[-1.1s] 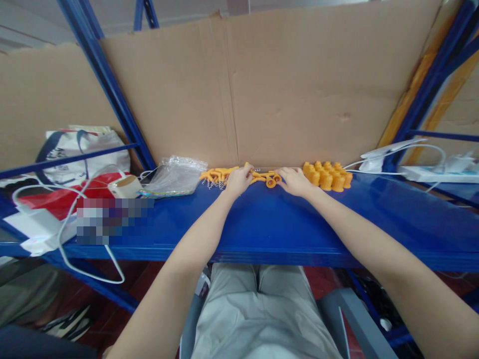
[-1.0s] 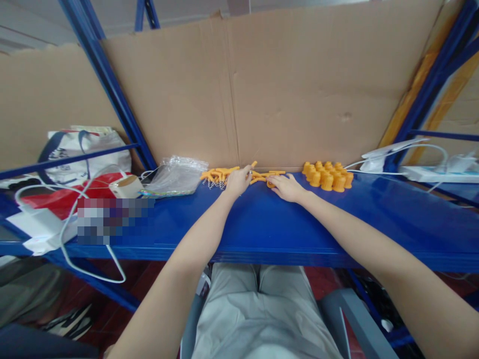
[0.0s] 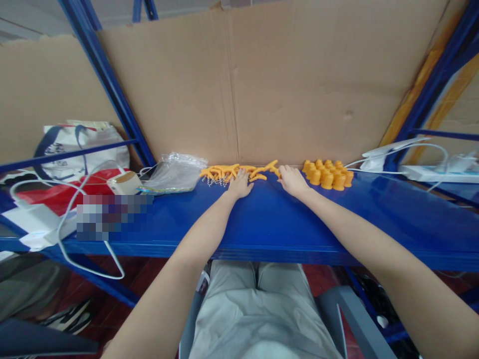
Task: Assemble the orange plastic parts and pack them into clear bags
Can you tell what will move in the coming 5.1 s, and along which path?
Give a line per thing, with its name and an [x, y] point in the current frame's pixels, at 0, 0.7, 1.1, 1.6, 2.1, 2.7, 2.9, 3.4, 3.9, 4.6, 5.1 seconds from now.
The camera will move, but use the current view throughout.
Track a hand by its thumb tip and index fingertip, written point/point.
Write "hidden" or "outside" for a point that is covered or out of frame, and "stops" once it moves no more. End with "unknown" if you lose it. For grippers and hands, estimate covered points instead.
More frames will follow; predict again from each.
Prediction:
orange T-shaped handle: [270, 167] [264, 171] [266, 175] [266, 177] [262, 175] [263, 179] [262, 179] [263, 178] [263, 179] [259, 178] [255, 175]
orange bell-shaped cup: [279, 175] [275, 175] [272, 175] [272, 178] [269, 175] [270, 176] [271, 177] [272, 178] [271, 180] [294, 168] [313, 185]
left hand: [252, 183]/[250, 174] [254, 173]/[262, 170] [265, 178]/[265, 180] [264, 181]/[264, 184] [265, 178]/[264, 182] [267, 180]/[266, 183] [264, 181]/[264, 183] [266, 179]/[265, 185] [264, 182]/[264, 185] [261, 181]/[257, 185] [258, 175]/[258, 175]
right hand: [279, 178]/[277, 172] [274, 175]/[267, 175] [270, 178]/[267, 173] [271, 179]/[269, 178] [270, 174]/[267, 176] [270, 179]/[268, 178] [267, 182]/[267, 180] [271, 178]/[269, 178] [271, 183]/[269, 180] [291, 169]/[294, 167] [306, 181]/[310, 172]

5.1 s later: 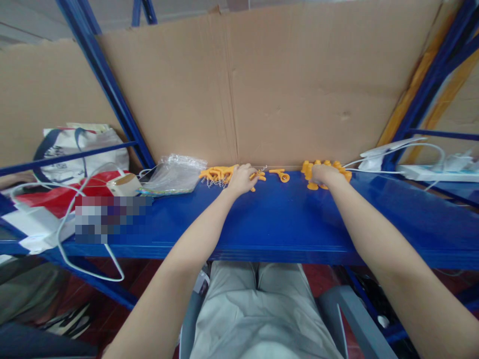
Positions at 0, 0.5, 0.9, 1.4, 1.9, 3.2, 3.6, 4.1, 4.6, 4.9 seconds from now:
orange T-shaped handle: [254, 176] [252, 163] [249, 167] [249, 167] hidden hidden hidden hidden hidden hidden
orange T-shaped handle: [277, 172] [277, 172] [277, 172] [278, 174] [278, 172] [267, 177] [266, 174] [265, 178] stops
orange bell-shaped cup: [284, 177] [284, 177] [284, 177] [284, 179] [288, 175] [273, 177] [271, 175] [271, 178] [280, 182] [278, 181]
left hand: [257, 176]/[257, 176] [252, 172]/[256, 167] [253, 181]/[252, 174] [253, 179]/[251, 172] [255, 178]/[256, 169] [265, 180]/[266, 181] [265, 177]/[266, 176] [263, 179]/[265, 180] [274, 185]/[276, 185] [273, 182]/[274, 183]
right hand: [304, 181]/[309, 173] [310, 181]/[311, 170] [289, 175]/[289, 168] [279, 181]/[282, 175] [291, 177]/[289, 176] [271, 179]/[270, 178] [273, 173]/[269, 174] [269, 181]/[267, 178] [278, 183]/[279, 183] [277, 180]/[278, 180]

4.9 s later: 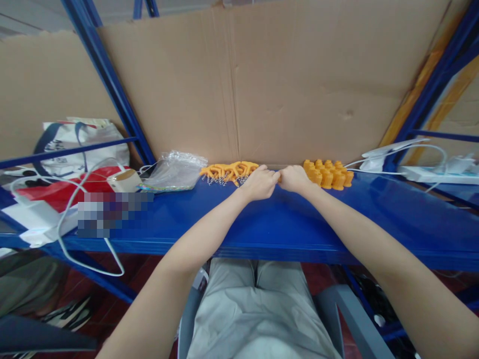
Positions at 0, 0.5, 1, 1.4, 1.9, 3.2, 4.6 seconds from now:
orange T-shaped handle: [268, 179] [270, 180] [270, 178] [263, 185] [264, 184] [259, 178] [254, 176]
orange bell-shaped cup: [279, 180] [276, 179] [275, 180] [274, 181] [276, 179] [269, 177] [302, 184]
left hand: [274, 181]/[275, 182] [273, 182]/[272, 181] [270, 179]/[272, 181] [270, 177]/[267, 184] [275, 180]/[271, 185] [265, 182]/[260, 186] [254, 176]/[258, 173]
right hand: [277, 179]/[278, 179] [275, 179]/[277, 180] [275, 179]/[276, 180] [275, 179]/[276, 180] [276, 177]/[275, 177] [271, 176]/[268, 176] [302, 179]/[302, 174]

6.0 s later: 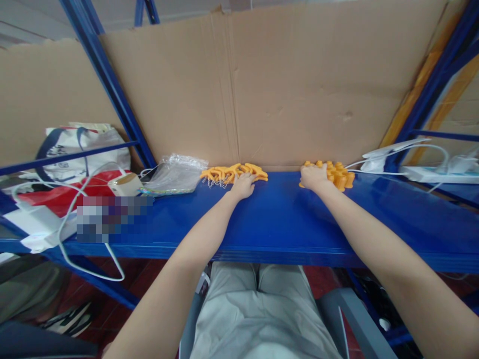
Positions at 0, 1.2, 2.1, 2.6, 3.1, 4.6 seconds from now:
orange bell-shaped cup: [302, 184] [289, 181] [282, 180] [279, 181] [277, 181] [276, 177]
left hand: [252, 184]/[258, 177] [265, 188]/[261, 191] [246, 177]/[247, 173] [251, 182]/[247, 176] [257, 185]/[257, 183] [256, 181]/[254, 176]
right hand: [302, 178]/[301, 173] [285, 188]/[285, 182] [282, 184]/[277, 180] [277, 186]/[275, 183] [275, 185]/[272, 181] [277, 170]/[275, 177]

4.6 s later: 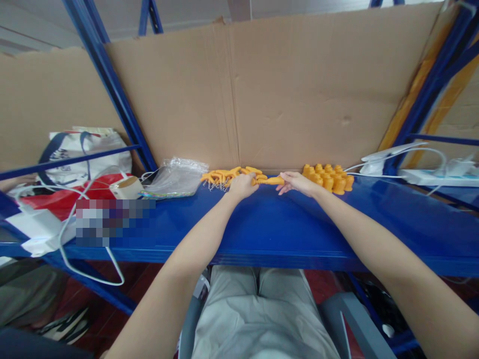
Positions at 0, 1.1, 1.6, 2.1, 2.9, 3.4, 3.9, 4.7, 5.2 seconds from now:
left hand: [256, 184]/[254, 179] [260, 184]/[255, 181] [259, 184]/[254, 181] [261, 185]/[255, 182] [267, 184]/[260, 184] stops
right hand: [277, 173]/[275, 181] [276, 174]/[279, 187] [276, 184]/[277, 181] [277, 181]/[280, 184] [285, 172]/[280, 180] unknown

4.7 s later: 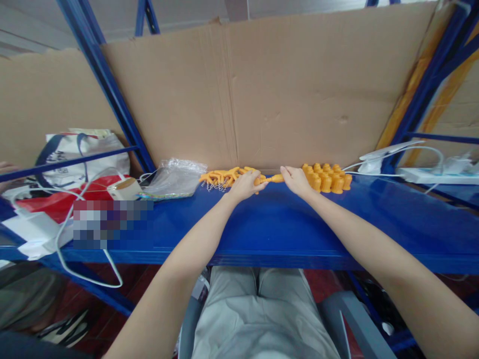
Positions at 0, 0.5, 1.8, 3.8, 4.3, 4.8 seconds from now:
orange T-shaped handle: [260, 181] [260, 181] [261, 184] [299, 153] stops
orange bell-shaped cup: [278, 178] [279, 179] [274, 186] [297, 169] stops
left hand: [266, 183]/[260, 181] [265, 184]/[260, 181] [261, 187]/[261, 181] [259, 182]/[263, 170] stops
right hand: [280, 167]/[283, 179] [282, 169]/[280, 180] [268, 187]/[266, 185] [292, 162]/[291, 163] [295, 164]/[292, 166] [296, 163]/[294, 166]

